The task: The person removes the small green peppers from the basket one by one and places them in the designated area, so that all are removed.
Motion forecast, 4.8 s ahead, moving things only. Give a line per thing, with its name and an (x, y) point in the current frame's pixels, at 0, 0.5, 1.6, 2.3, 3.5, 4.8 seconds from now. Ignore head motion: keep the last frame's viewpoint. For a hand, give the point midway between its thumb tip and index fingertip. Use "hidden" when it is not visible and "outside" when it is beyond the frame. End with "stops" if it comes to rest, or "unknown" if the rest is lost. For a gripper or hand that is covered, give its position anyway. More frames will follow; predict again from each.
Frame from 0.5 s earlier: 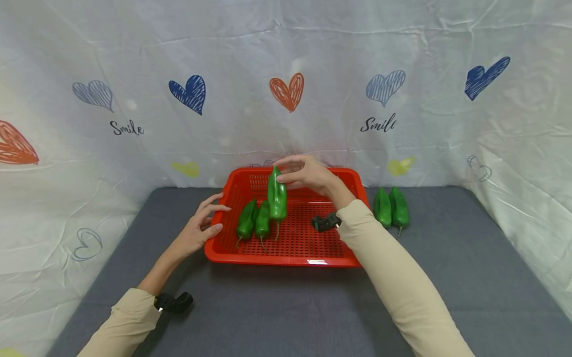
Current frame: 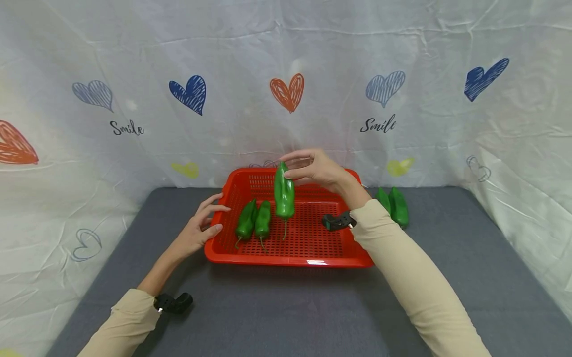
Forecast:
green pepper: (284, 193) (300, 193) (347, 192) (377, 194) (416, 206) (417, 209)
right hand: (280, 168) (296, 169) (345, 167) (376, 171) (417, 186) (417, 190)

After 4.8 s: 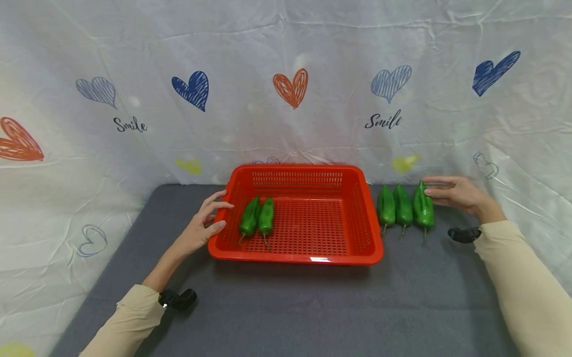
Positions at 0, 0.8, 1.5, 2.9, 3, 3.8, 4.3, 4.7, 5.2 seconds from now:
right hand: (422, 188) (424, 191) (427, 188) (387, 168) (383, 166) (348, 159) (326, 159) (309, 160) (289, 167)

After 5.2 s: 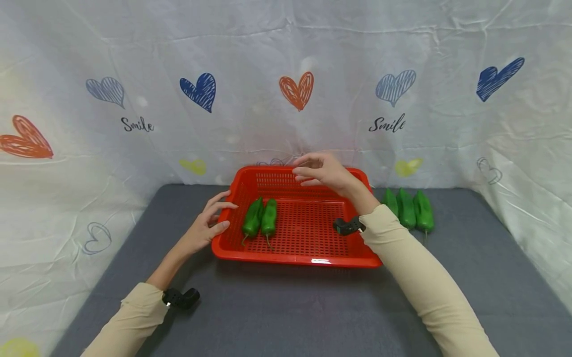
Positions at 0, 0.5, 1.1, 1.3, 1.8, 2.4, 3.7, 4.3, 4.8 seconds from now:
green pepper: (269, 218) (269, 218) (269, 218) (269, 218) (269, 218) (272, 218) (274, 216) (278, 212) (278, 201)
right hand: (293, 168) (279, 173) (266, 188) (269, 192) (273, 201) (267, 204) (265, 205) (269, 201) (271, 188)

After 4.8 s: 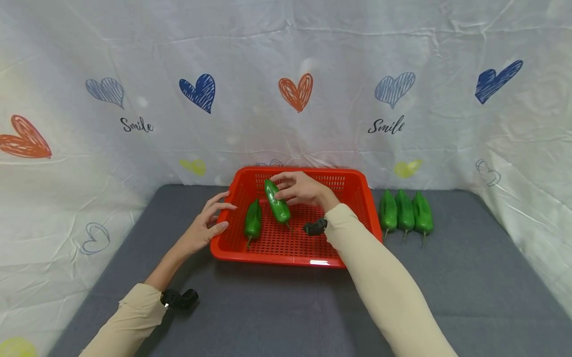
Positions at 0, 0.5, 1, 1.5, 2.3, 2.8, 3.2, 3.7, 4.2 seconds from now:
green pepper: (277, 202) (280, 195) (284, 185) (294, 182) (315, 179) (336, 179) (352, 182) (373, 190) (396, 189)
right hand: (270, 189) (274, 180) (281, 171) (291, 167) (312, 163) (335, 162) (351, 167) (373, 174) (398, 174)

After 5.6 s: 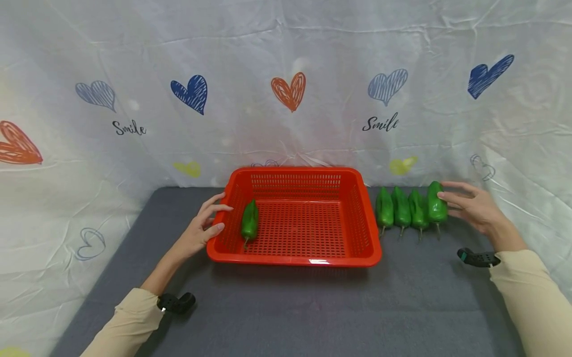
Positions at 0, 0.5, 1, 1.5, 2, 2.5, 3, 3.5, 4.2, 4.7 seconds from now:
right hand: (438, 190) (440, 198) (436, 199) (438, 195) (424, 181) (392, 169) (355, 158) (318, 159) (279, 166) (264, 175)

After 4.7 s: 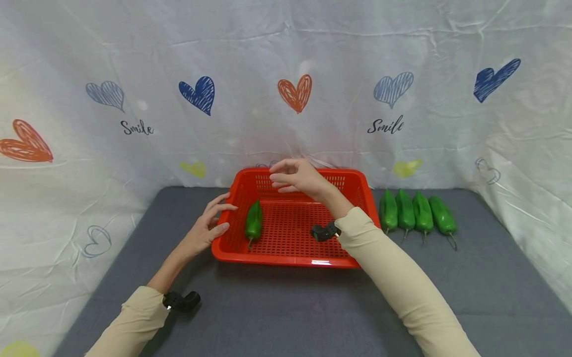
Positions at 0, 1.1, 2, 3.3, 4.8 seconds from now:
green pepper: (254, 221) (254, 221) (255, 222) (256, 226) (270, 199)
right hand: (269, 175) (253, 195) (251, 208) (247, 210) (266, 181)

